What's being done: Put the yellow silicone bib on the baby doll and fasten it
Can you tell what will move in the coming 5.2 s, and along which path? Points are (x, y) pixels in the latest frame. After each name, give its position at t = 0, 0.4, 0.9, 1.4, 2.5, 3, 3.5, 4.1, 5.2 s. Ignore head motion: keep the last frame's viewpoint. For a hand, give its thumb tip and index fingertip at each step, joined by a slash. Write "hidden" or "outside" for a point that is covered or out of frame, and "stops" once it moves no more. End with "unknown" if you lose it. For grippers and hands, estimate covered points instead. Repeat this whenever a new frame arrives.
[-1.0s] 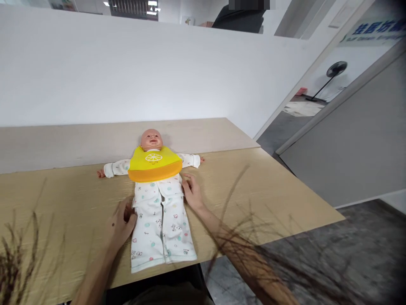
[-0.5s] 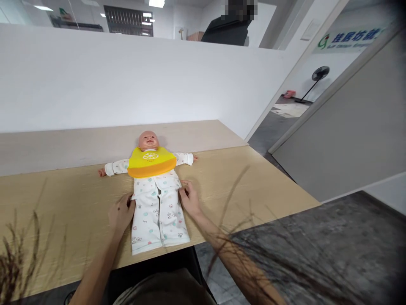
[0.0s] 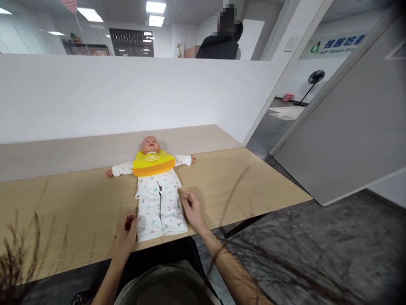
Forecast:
right hand: (183, 197)/(181, 194) (185, 209)/(182, 208) (187, 223)/(183, 219) (176, 252)/(168, 235) (177, 248)/(168, 232) stops

